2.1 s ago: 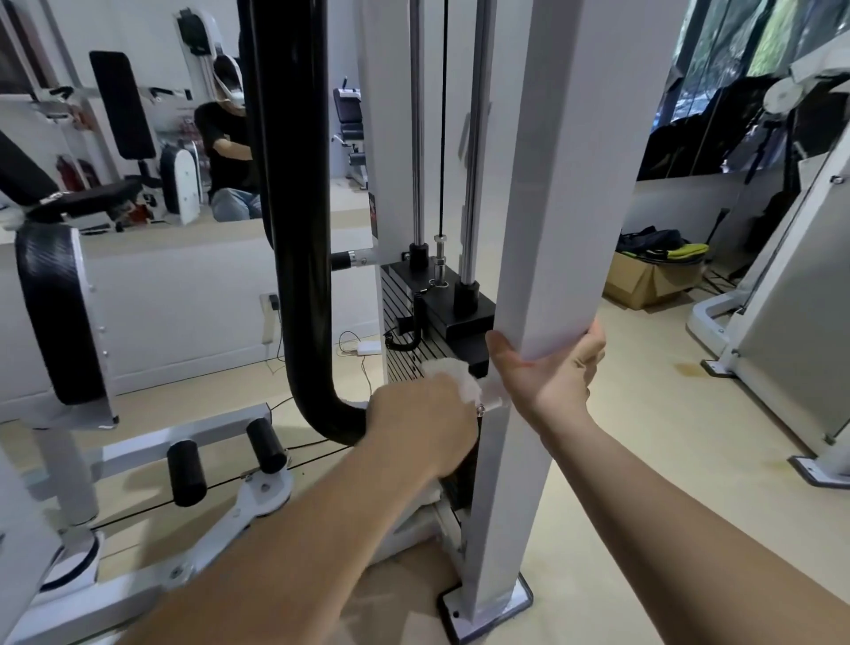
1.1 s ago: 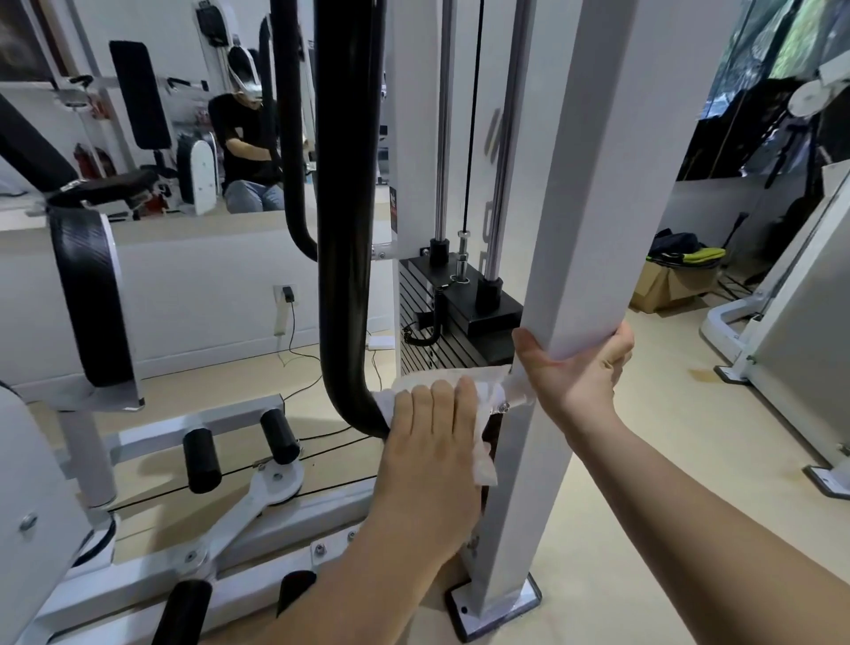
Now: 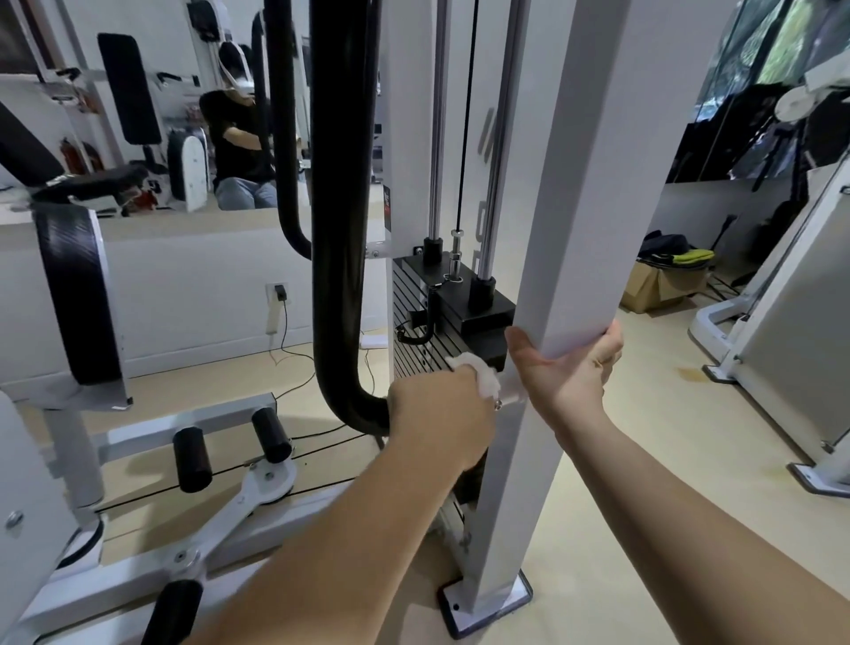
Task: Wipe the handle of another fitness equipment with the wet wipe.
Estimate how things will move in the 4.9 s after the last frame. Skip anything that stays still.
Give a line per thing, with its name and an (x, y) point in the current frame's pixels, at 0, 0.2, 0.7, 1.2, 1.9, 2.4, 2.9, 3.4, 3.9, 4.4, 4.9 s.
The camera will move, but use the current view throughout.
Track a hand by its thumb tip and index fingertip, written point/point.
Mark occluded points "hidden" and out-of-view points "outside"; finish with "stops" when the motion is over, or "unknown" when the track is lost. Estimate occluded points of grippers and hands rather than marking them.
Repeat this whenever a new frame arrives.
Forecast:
white wet wipe: (471, 374) (441, 394) (473, 386) (474, 365) (421, 474) (440, 436) (427, 448) (437, 454) (412, 462) (416, 437) (347, 383)
left hand: (472, 391)/(465, 376) (464, 467)/(468, 380) (471, 417)/(448, 396) (480, 366)/(464, 381) (428, 479)/(441, 481) (448, 435)/(466, 441) (449, 466)/(450, 456) (449, 467)/(465, 447) (418, 477)/(425, 470) (422, 460)/(423, 432) (375, 397)/(394, 422)
right hand: (510, 329)/(604, 315) (511, 330)/(603, 314) (512, 330)/(600, 315) (511, 329)/(600, 318) (500, 443)/(473, 379) (490, 429)/(460, 373) (494, 437)/(459, 360) (493, 435)/(461, 351) (496, 438)/(458, 364) (496, 429)/(458, 374) (486, 434)/(461, 371)

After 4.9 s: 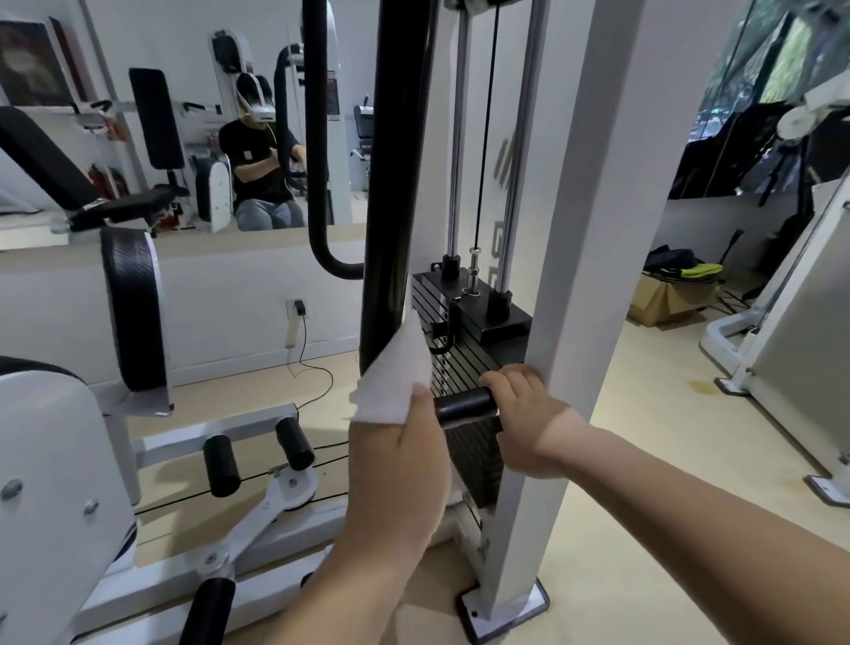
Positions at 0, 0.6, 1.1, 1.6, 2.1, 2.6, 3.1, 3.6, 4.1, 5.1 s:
white wet wipe: (394, 379) (520, 369) (485, 403) (462, 415) (492, 401) (493, 403) (488, 406) (497, 399) (456, 532) (462, 434)
left hand: (418, 391)/(435, 412) (501, 384)/(490, 390) (490, 448)/(502, 372) (440, 441)/(442, 378) (479, 429)/(466, 376) (486, 436)/(476, 384) (483, 448)/(472, 386) (492, 433)/(486, 390) (422, 492)/(439, 499) (490, 428)/(495, 418)
right hand: (507, 433)/(484, 376) (524, 354)/(608, 331) (527, 354)/(608, 327) (528, 353)/(610, 333) (527, 356)/(606, 328) (526, 354)/(608, 334) (525, 355)/(606, 335) (526, 354)/(610, 333) (530, 406)/(567, 387) (507, 430)/(502, 387)

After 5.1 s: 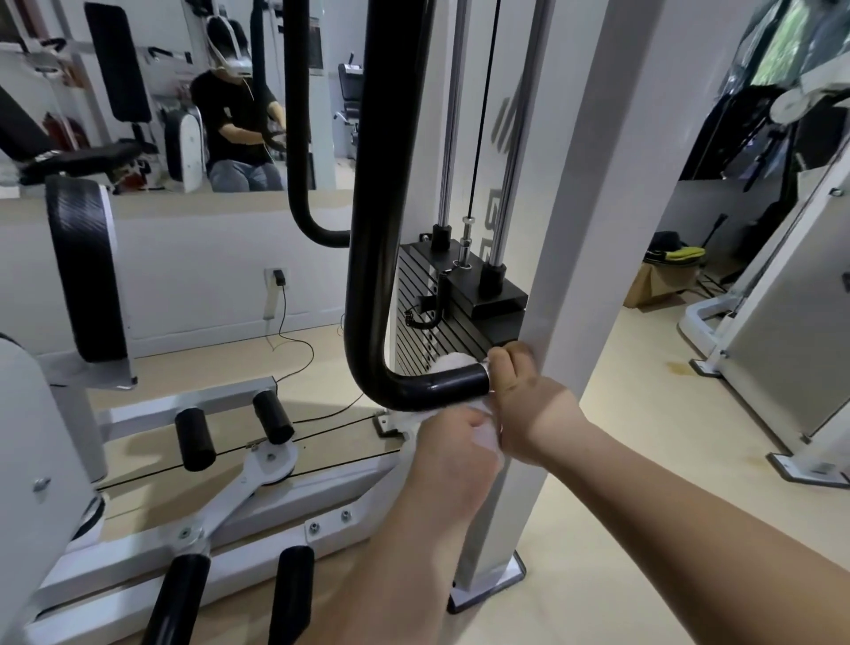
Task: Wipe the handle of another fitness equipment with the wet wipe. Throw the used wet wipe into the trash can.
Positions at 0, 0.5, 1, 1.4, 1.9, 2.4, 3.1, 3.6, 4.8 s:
white wet wipe: (452, 412) (418, 392) (495, 345) (499, 372) (507, 362) (510, 365) hidden hidden hidden
left hand: (480, 407)/(487, 397) (413, 377)/(433, 376) (491, 350)/(475, 360) (476, 398)/(464, 369) (482, 384)/(468, 362) (515, 428)/(526, 465) unknown
right hand: (497, 409)/(493, 364) (495, 396)/(490, 356) (499, 387)/(488, 359) (507, 387)/(489, 363) (510, 389)/(493, 363) (530, 403)/(496, 391) unknown

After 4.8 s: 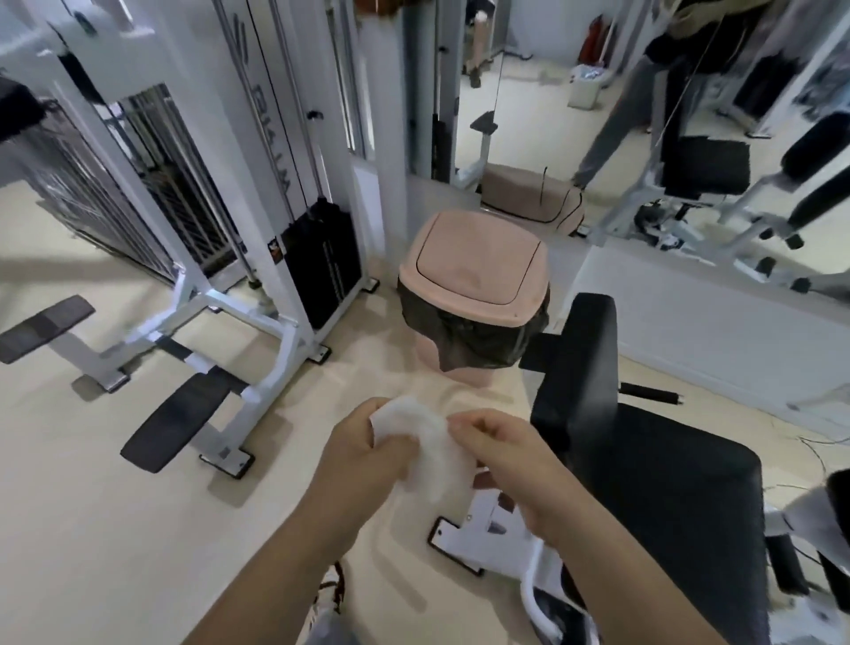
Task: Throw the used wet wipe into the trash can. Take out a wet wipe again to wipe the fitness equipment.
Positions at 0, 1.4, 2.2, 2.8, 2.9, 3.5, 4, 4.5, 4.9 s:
white wet wipe: (428, 450) (474, 237) (457, 251) (460, 218) hidden hidden hidden hidden hidden
left hand: (408, 443)/(420, 426) (463, 256)/(466, 263) (463, 276)/(461, 284) (470, 232)/(488, 219) (467, 228)/(483, 220) (500, 249)/(506, 257) (396, 476)/(401, 493) outside unknown
right hand: (455, 420)/(445, 428) (497, 238)/(490, 243) (490, 259)/(484, 262) (493, 221)/(487, 226) (491, 223)/(485, 230) (510, 250)/(502, 252) (386, 505)/(377, 502) outside unknown

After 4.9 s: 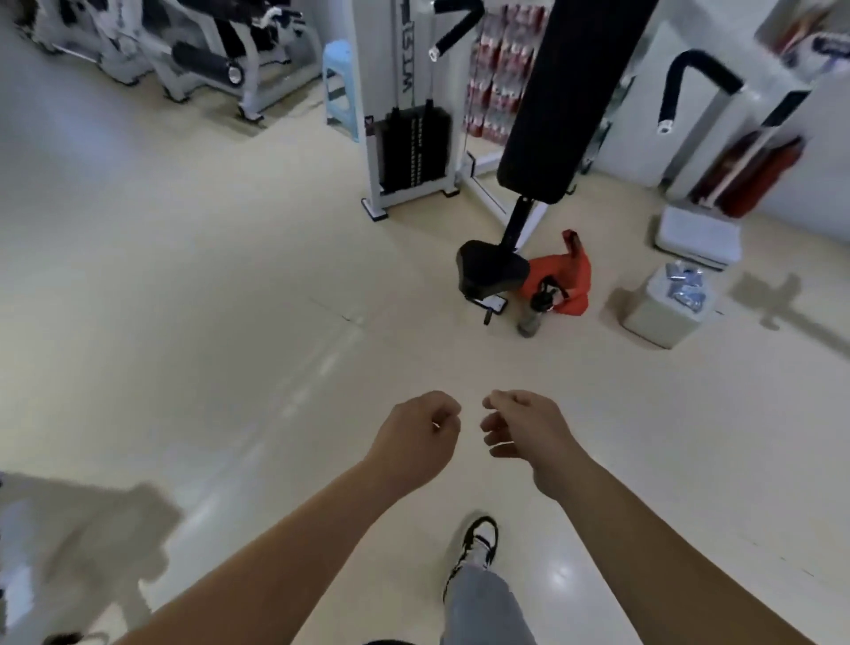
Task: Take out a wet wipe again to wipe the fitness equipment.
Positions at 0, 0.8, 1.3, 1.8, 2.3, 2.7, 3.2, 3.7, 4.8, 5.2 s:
left hand: (450, 417)/(458, 415) (665, 203)/(669, 205) (794, 208)/(800, 209) (792, 221)/(790, 224) (717, 284)/(709, 284) (696, 291)/(694, 289) (683, 281)/(692, 282) (693, 289)/(690, 289) (694, 275)/(689, 281) (699, 289)/(695, 287)
right hand: (492, 402)/(484, 411) (700, 192)/(687, 201) (825, 199)/(812, 204) (826, 212)/(816, 218) (734, 288)/(733, 290) (706, 295)/(704, 304) (700, 293)/(700, 302) (697, 296)/(700, 304) (688, 296)/(695, 290) (688, 297)/(695, 291)

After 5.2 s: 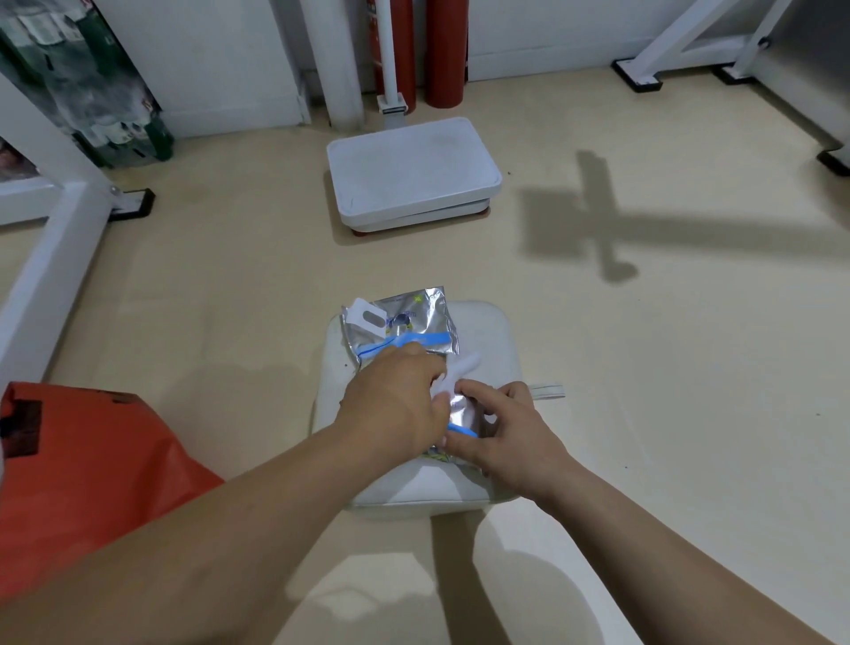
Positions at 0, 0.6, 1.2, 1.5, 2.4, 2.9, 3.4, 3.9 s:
silver wet wipe packet with blue stripe: (454, 420) (443, 424) (516, 274) (516, 274) hidden hidden hidden hidden
white wet wipe: (454, 374) (437, 368) (540, 399) hidden hidden hidden hidden hidden
left hand: (451, 390)/(439, 386) (443, 327)/(440, 347) (535, 363)/(522, 379) unknown
right hand: (436, 439)/(446, 390) (432, 436)/(443, 385) (567, 354)/(559, 384) unknown

